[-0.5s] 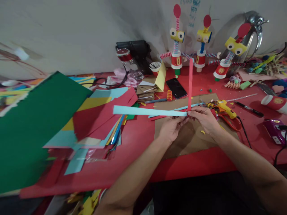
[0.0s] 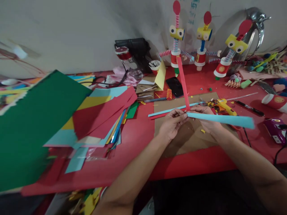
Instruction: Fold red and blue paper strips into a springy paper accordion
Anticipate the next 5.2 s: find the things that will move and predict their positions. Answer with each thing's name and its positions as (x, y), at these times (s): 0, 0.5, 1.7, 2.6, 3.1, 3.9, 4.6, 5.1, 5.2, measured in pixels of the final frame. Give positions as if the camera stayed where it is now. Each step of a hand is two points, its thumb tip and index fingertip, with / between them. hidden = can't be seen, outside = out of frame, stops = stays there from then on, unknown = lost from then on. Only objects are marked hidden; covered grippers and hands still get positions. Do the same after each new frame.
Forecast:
interfolded red and blue paper strips: (188, 112) (188, 111) (185, 111) (185, 118) (182, 119) (185, 117) (186, 110) stops
left hand: (189, 114)/(182, 115) (188, 112)/(181, 112) (188, 115)/(186, 112) (187, 119)/(185, 115) (186, 123)/(183, 119) (189, 119)/(186, 116) (187, 110)/(185, 113) stops
right hand: (186, 112)/(186, 114) (187, 111)/(184, 113) (186, 113)/(184, 113) (188, 119)/(183, 115) (182, 122)/(181, 119) (184, 119)/(185, 123) (185, 113)/(184, 113) stops

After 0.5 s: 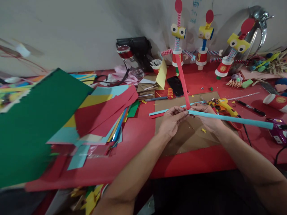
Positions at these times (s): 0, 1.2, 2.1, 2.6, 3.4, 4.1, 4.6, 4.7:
interfolded red and blue paper strips: (189, 110) (186, 110) (186, 117) (183, 118) (185, 116) (187, 109) stops
left hand: (189, 111)/(182, 111) (189, 114)/(187, 111) (188, 118)/(186, 114) (187, 122)/(184, 119) (190, 118)/(186, 115) (188, 110)/(186, 112) stops
right hand: (187, 110)/(185, 112) (186, 112)/(185, 112) (189, 119)/(184, 114) (183, 121)/(182, 118) (185, 118)/(186, 122) (186, 112)/(185, 112) stops

